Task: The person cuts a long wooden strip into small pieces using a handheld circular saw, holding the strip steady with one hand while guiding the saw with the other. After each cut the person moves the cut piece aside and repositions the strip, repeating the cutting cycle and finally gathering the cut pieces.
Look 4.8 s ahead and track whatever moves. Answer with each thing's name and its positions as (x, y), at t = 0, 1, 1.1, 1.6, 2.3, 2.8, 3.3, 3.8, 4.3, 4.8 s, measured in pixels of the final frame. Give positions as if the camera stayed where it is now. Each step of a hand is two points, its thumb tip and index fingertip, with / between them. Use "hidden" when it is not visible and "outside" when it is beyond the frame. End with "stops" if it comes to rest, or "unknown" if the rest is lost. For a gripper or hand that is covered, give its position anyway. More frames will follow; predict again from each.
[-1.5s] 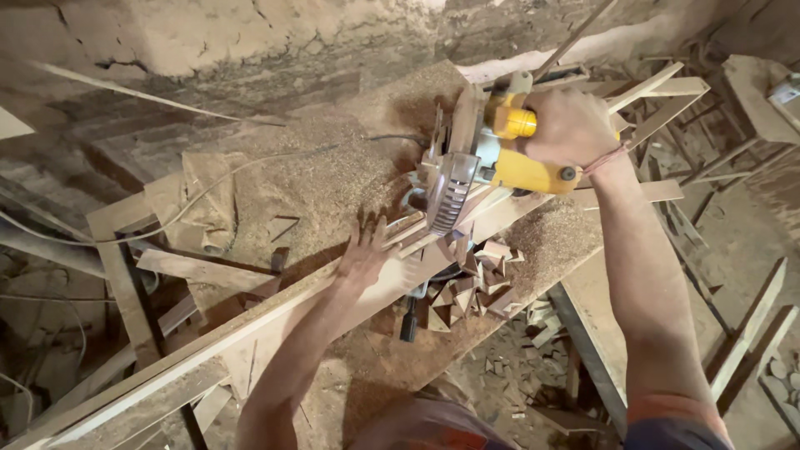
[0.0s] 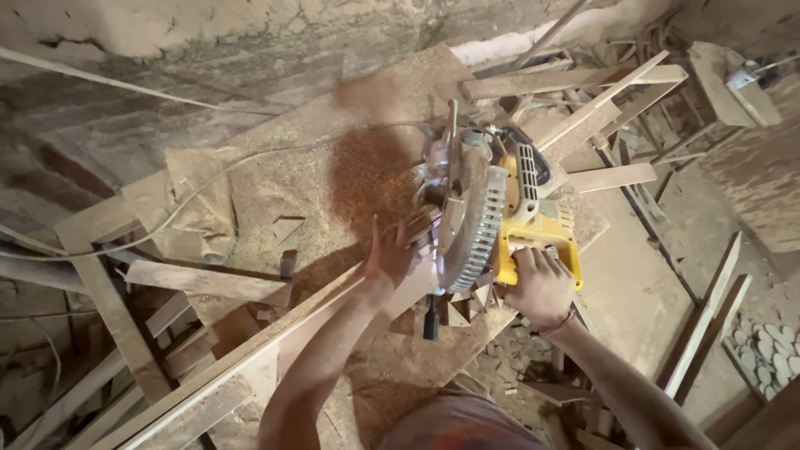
yellow miter saw: (502, 215) (537, 142) (538, 142) (546, 141) (546, 142) (547, 140) (539, 141) (529, 159) (513, 209) (511, 220)
short wooden strip: (419, 228) (428, 241) (425, 242) (444, 243) (428, 232) (432, 230) (415, 228) (424, 226) (434, 233) (441, 230)
left hand: (410, 257)/(415, 239) (440, 263)/(425, 247) (436, 262)/(424, 249) (431, 264)/(422, 251) (425, 239)/(418, 225) (425, 244)/(419, 231) (388, 248)/(424, 228) (412, 246)/(428, 228) (430, 257)/(445, 239) (436, 262)/(450, 243)
right hand: (501, 276)/(520, 262) (557, 120)/(562, 86) (556, 117)/(559, 83) (550, 118)/(543, 82) (553, 118)/(551, 89) (553, 119)/(553, 86) (550, 122)/(570, 109) (566, 155)/(565, 130) (539, 251)/(551, 223) (538, 270)/(544, 256)

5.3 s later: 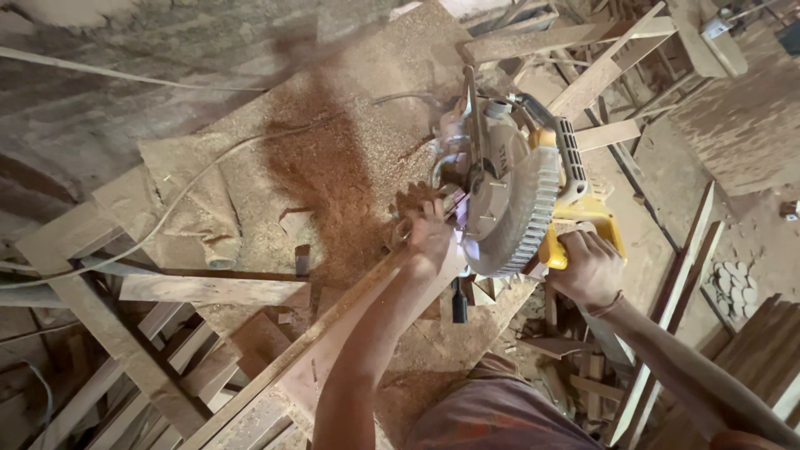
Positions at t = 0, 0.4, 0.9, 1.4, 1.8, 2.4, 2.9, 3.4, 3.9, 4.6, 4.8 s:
yellow miter saw: (535, 198) (548, 184) (575, 115) (602, 119) stops
handful of triangular wood pieces: hidden hidden hidden hidden hidden (477, 262) (492, 261) (492, 262) (496, 261) (496, 266) (484, 277)
left hand: (448, 238)/(459, 215) (445, 238)/(456, 212) (451, 239)/(452, 217) (448, 253)/(441, 245) (382, 281)/(385, 253) (481, 309)/(467, 273) (469, 281)/(471, 248) (470, 279)/(461, 254) (465, 270)/(453, 251) (481, 282)/(456, 266) (473, 295)/(462, 280)
right hand: (550, 255)/(561, 243) (584, 219)/(581, 202) (619, 89)/(632, 54) (678, 70)/(703, 32) (630, 240)/(629, 239) (512, 267)/(528, 238) (498, 276)/(505, 232) (504, 256)/(508, 236) (505, 227)/(503, 220) (513, 239)/(514, 233) (502, 256)/(498, 247)

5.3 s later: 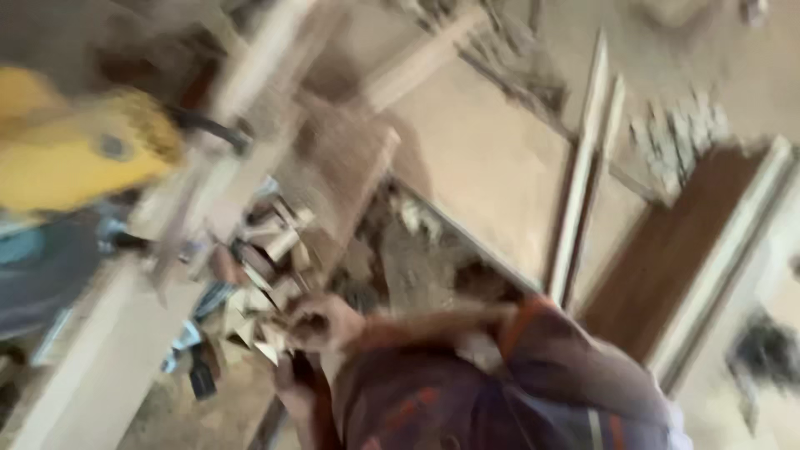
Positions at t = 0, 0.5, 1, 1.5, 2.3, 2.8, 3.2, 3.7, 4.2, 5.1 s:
handful of triangular wood pieces: (278, 340) (288, 415) (309, 382) (278, 359) (293, 421) (313, 386) (312, 399) outside hidden hidden
handful of triangular wood pieces: hidden (240, 333) (240, 333) (240, 333) (240, 333) (240, 333) (240, 333) (259, 313) (263, 326) (251, 399)
left hand: (296, 348)/(295, 346) (292, 417)/(272, 402) (311, 384)/(301, 368) (297, 336)/(284, 324) (298, 414)/(281, 403) (304, 399)/(311, 372) (308, 399)/(302, 392) outside outside (263, 380)/(267, 360)
right hand: (293, 343)/(290, 329) (298, 418)/(303, 394) (329, 356)/(327, 344) (288, 370)/(275, 348) outside/(279, 412) (327, 409)/(301, 381) (292, 335)/(256, 321) (295, 297)/(255, 307) (292, 305)/(271, 311) (314, 302)/(314, 255)

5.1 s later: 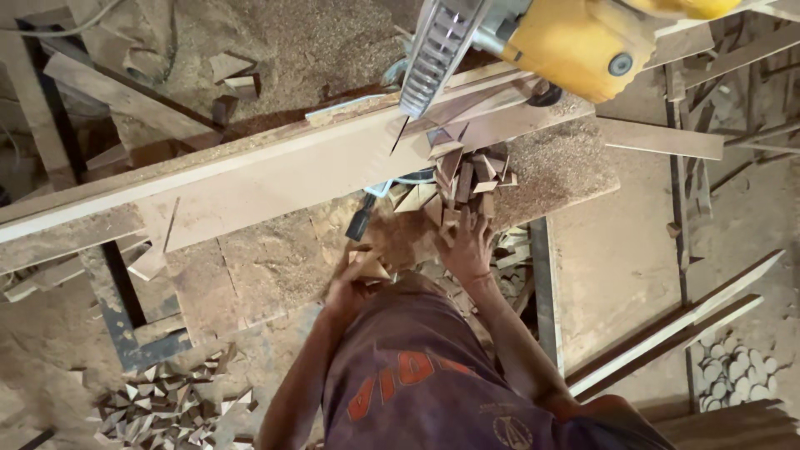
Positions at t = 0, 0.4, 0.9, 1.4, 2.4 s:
handful of triangular wood pieces: (368, 266) (376, 265) (334, 284) (223, 390) hidden
left hand: (362, 257)/(367, 243) (365, 251)/(379, 241) (332, 278)/(346, 246) (226, 369)/(217, 361) (332, 233)/(330, 218)
right hand: (430, 236)/(461, 205) (438, 234)/(454, 205) (329, 297)/(317, 268) (263, 388)/(225, 375) (432, 169)/(437, 117)

